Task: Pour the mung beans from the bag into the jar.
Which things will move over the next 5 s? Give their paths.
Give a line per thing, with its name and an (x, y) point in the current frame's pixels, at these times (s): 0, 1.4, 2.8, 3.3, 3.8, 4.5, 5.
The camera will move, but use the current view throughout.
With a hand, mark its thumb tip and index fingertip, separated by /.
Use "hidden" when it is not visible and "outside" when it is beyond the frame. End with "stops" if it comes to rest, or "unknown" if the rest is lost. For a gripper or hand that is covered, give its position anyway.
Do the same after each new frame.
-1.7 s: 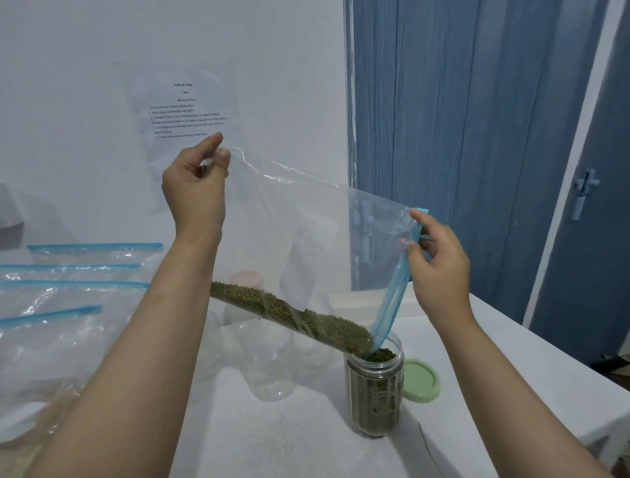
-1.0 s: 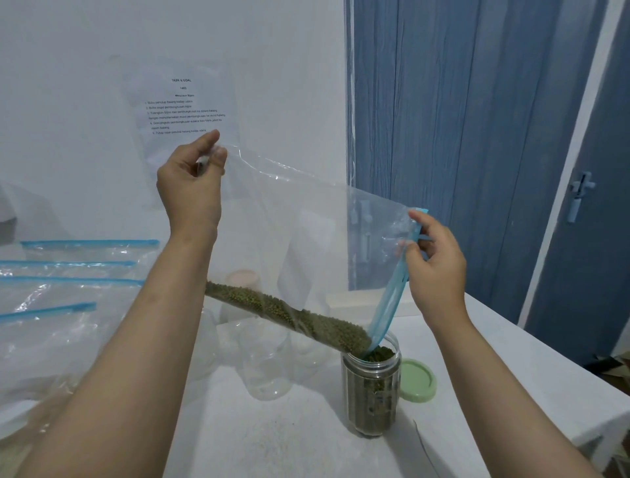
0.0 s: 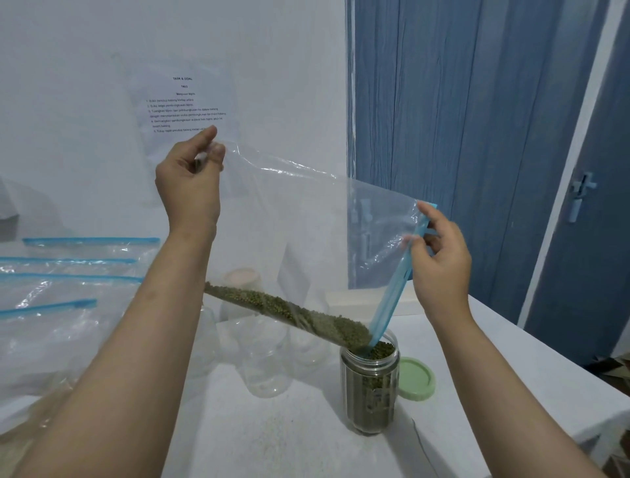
clear zip bag of mung beans: (303, 248) (302, 246) (262, 254) (255, 267) (253, 290) (274, 335) (272, 334)
left hand: (220, 146)/(214, 128) (212, 145)/(204, 124) (150, 166)/(139, 149) (137, 200)/(125, 184) (150, 246)/(131, 223) (282, 260)/(272, 231) (258, 259)/(265, 237)
right hand: (413, 233)/(416, 203) (414, 234)/(414, 202) (372, 229)/(369, 193) (364, 229)/(357, 192) (355, 244)/(346, 207) (325, 268)/(301, 235) (348, 298)/(349, 260)

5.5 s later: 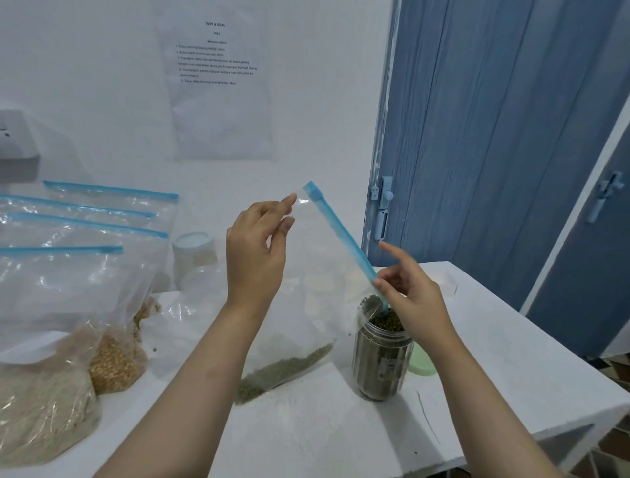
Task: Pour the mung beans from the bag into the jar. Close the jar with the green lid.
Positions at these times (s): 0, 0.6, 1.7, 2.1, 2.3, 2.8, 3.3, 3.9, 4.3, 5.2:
clear zip bag of mung beans: (298, 296) (303, 292) (292, 293) (292, 292) (290, 292) (269, 288) (204, 307) (70, 333) (60, 330) (306, 320)
left hand: (284, 218)/(292, 195) (287, 203)/(294, 178) (266, 205)/(268, 182) (265, 209)/(264, 186) (261, 209)/(258, 186) (202, 204)/(195, 183) (78, 240)/(65, 218) outside outside (390, 307)/(376, 283)
right hand: (374, 280)/(378, 243) (385, 272)/(394, 234) (397, 288)/(402, 250) (398, 287)/(410, 246) (400, 285)/(417, 244) (378, 250)/(390, 215) (294, 201)/(288, 183) (153, 213)/(139, 194) (133, 217)/(130, 191) (456, 317)/(450, 294)

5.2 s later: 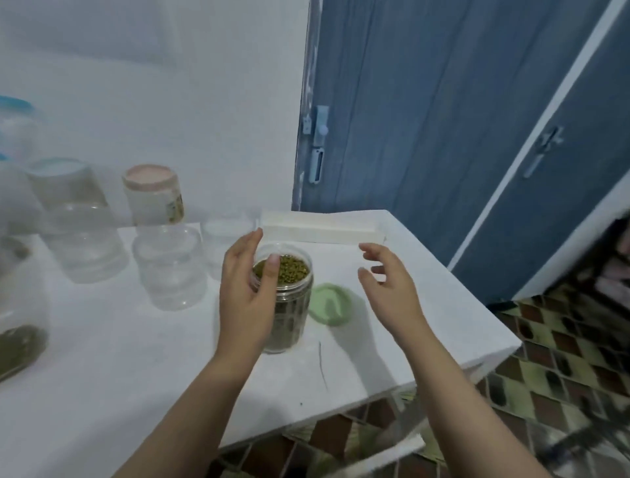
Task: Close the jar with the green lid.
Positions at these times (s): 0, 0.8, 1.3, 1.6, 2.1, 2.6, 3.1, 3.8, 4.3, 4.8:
ribbed clear jar with label: (285, 307) (285, 307) (279, 312) (279, 314) (280, 314) (282, 315) (279, 316) (280, 292) (229, 145) (236, 205)
green lid: (331, 304) (321, 255) (283, 263) (282, 266) (283, 267) (282, 267) (280, 268) (276, 244) (225, 89) (229, 175)
left hand: (275, 256)/(265, 228) (255, 260)/(240, 232) (264, 268)/(253, 240) (271, 267)/(253, 238) (254, 268)/(239, 238) (281, 288)/(254, 247) (275, 290)/(251, 247) (275, 245)/(257, 221) (216, 76)/(206, 70) (221, 173)/(212, 163)
right hand: (362, 268)/(359, 243) (317, 278)/(316, 248) (286, 270)/(295, 225) (296, 260)/(296, 226) (317, 254)/(299, 251) (296, 274)/(291, 247) (294, 282)/(290, 245) (294, 240)/(287, 219) (239, 86)/(240, 76) (237, 172)/(236, 167)

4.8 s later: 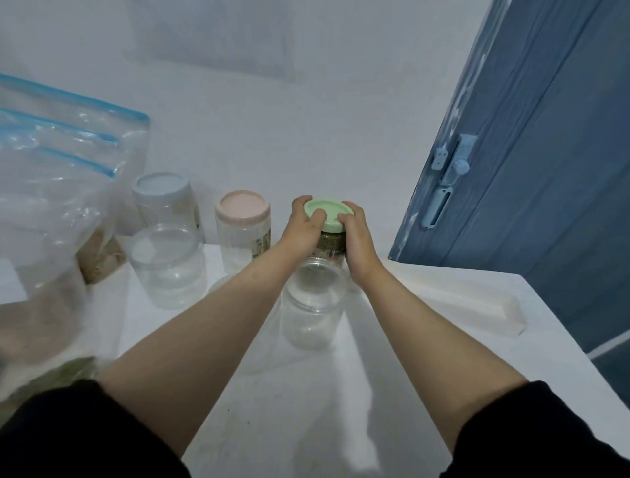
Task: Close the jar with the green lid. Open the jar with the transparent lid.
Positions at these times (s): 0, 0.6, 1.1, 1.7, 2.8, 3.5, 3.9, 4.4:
ribbed clear jar with label: (328, 248) (317, 255) stops
smooth clear plastic jar: (313, 313) (313, 313) (315, 323) (380, 465) outside outside stops
transparent lid: (315, 284) (315, 284) (320, 288) (387, 415) (374, 450) (381, 461) (379, 458) (386, 473)
left hand: (320, 212)/(311, 196) (328, 237)/(298, 209) (336, 316)/(307, 268) (399, 456)/(354, 357) outside/(345, 412) outside/(342, 409) outside/(335, 393) outside/(350, 412)
right hand: (338, 215)/(338, 203) (360, 236)/(364, 220) (344, 282)/(342, 262) (408, 413)/(418, 378) (429, 452)/(424, 409) outside/(449, 398) (440, 473)/(430, 412) outside/(430, 415)

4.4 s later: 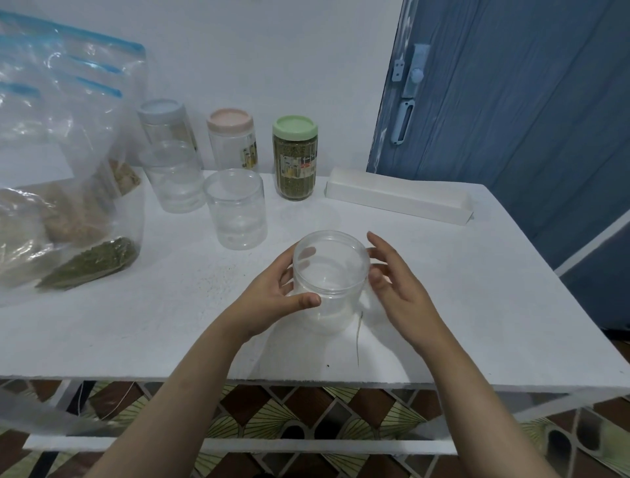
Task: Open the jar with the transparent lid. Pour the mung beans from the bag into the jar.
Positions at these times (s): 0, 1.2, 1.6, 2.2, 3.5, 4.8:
clear zip bag of mung beans: (61, 179) (61, 179) (61, 179) (61, 179) (216, 187) (263, 203)
smooth clear plastic jar: (329, 292) (341, 268) (329, 269) stops
transparent lid: (331, 261) (403, 270) (384, 271) stops
left hand: (328, 300)/(313, 245) (345, 267)/(319, 224) (306, 237)/(291, 203) outside (78, 165)/(46, 116) (155, 179)/(148, 133)
right hand: (365, 269)/(367, 235) (395, 280)/(433, 245) (400, 249)/(412, 216) (61, 163)/(67, 134) (219, 169)/(229, 106) (277, 116)/(292, 66)

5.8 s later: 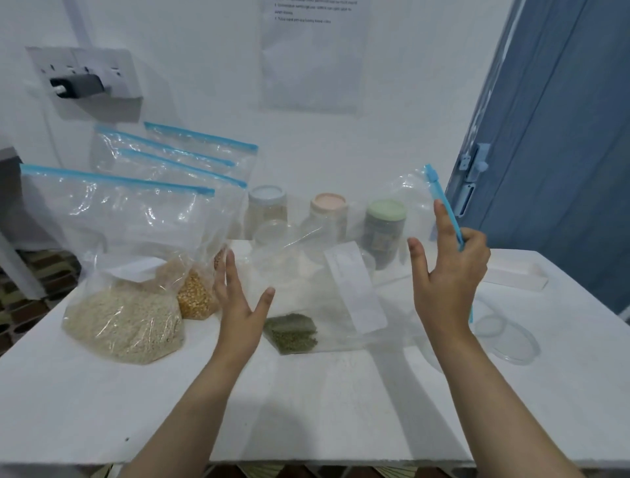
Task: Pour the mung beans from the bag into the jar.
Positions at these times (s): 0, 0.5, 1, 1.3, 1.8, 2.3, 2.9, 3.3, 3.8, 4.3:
clear zip bag of mung beans: (345, 276) (355, 264) (382, 225) (399, 221) (413, 225) (422, 222) (437, 223) (450, 216) (459, 221) (471, 226)
left hand: (273, 286)/(234, 247) (267, 268)/(242, 228) (285, 194)/(271, 143) (298, 183)/(291, 124) (320, 173)/(318, 113) (346, 152)/(362, 86) (367, 148)/(394, 78) (384, 135)/(421, 59) (393, 137)/(436, 62) (410, 140)/(460, 65)
right hand: (417, 235)/(446, 203) (432, 228)/(467, 191) (486, 223)/(510, 180) (502, 223)/(523, 182) (493, 235)/(530, 195) (498, 248)/(540, 211) (501, 258)/(550, 224) (507, 260)/(563, 226) (508, 265)/(561, 225) (506, 239)/(560, 192)

